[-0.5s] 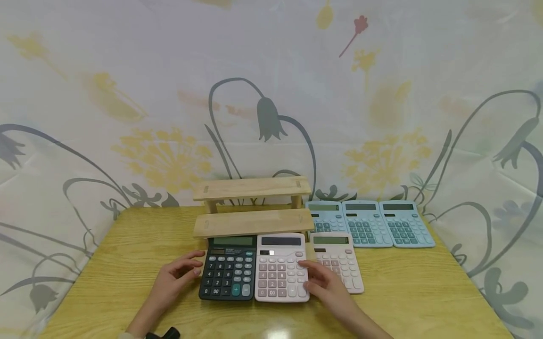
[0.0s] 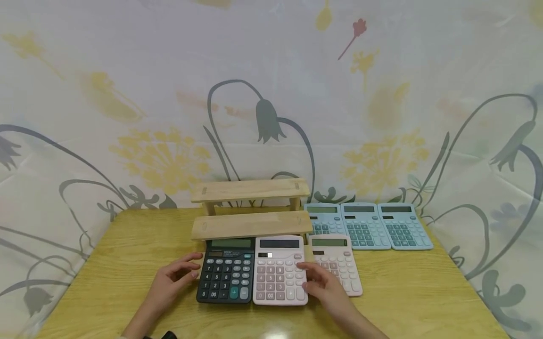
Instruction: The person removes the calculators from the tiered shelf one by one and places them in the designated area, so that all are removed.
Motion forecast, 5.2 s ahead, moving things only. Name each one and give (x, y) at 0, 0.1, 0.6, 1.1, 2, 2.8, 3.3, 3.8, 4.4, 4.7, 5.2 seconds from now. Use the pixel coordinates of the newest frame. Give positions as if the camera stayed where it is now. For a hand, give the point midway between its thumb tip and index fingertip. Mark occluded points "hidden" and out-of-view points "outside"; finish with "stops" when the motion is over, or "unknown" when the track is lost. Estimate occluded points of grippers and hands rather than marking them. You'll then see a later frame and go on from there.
pink calculator: (280, 270) (280, 270) (284, 271) (290, 273) (312, 271) (351, 253) (366, 249) (380, 247) (388, 251) (389, 254) (387, 260)
right hand: (301, 272) (301, 271) (305, 271) (311, 274) (334, 270) (371, 255) (385, 251) (399, 251) (406, 254) (407, 257) (404, 262)

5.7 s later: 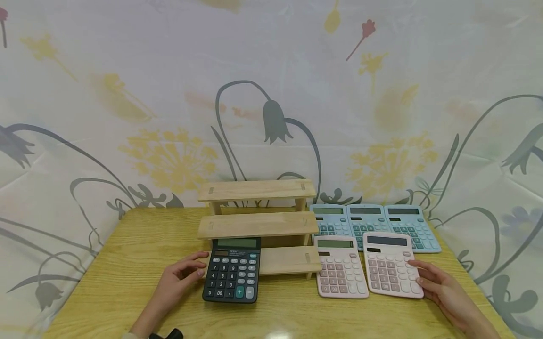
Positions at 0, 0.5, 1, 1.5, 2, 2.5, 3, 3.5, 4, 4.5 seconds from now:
right hand: (408, 266) (408, 269) (409, 266) (409, 267) (409, 264) (403, 257) (361, 259) (328, 266) (304, 279) (280, 289)

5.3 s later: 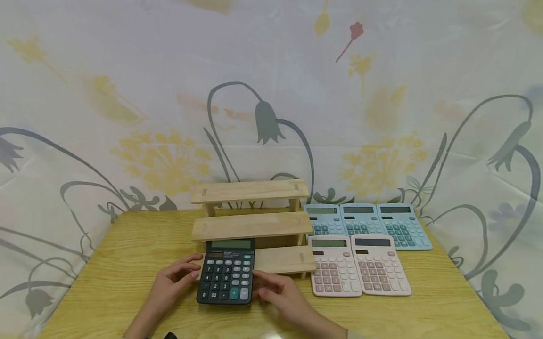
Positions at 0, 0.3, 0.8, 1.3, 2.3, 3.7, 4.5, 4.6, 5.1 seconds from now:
black calculator: (227, 271) (227, 271) (226, 271) (226, 271) (228, 272) (239, 277) (255, 276) (258, 277) (273, 278)
right hand: (257, 279) (254, 275) (252, 273) (251, 275) (253, 277) (263, 280) (278, 279) (280, 279) (295, 280)

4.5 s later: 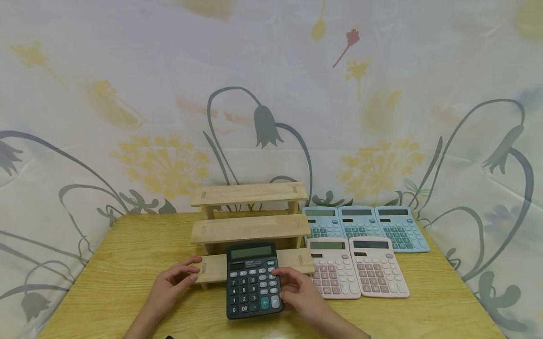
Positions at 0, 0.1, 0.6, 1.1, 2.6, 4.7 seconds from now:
black calculator: (254, 279) (257, 279) (271, 280) (286, 281) (356, 268) hidden
right hand: (277, 281) (279, 281) (294, 282) (310, 283) (378, 272) unknown

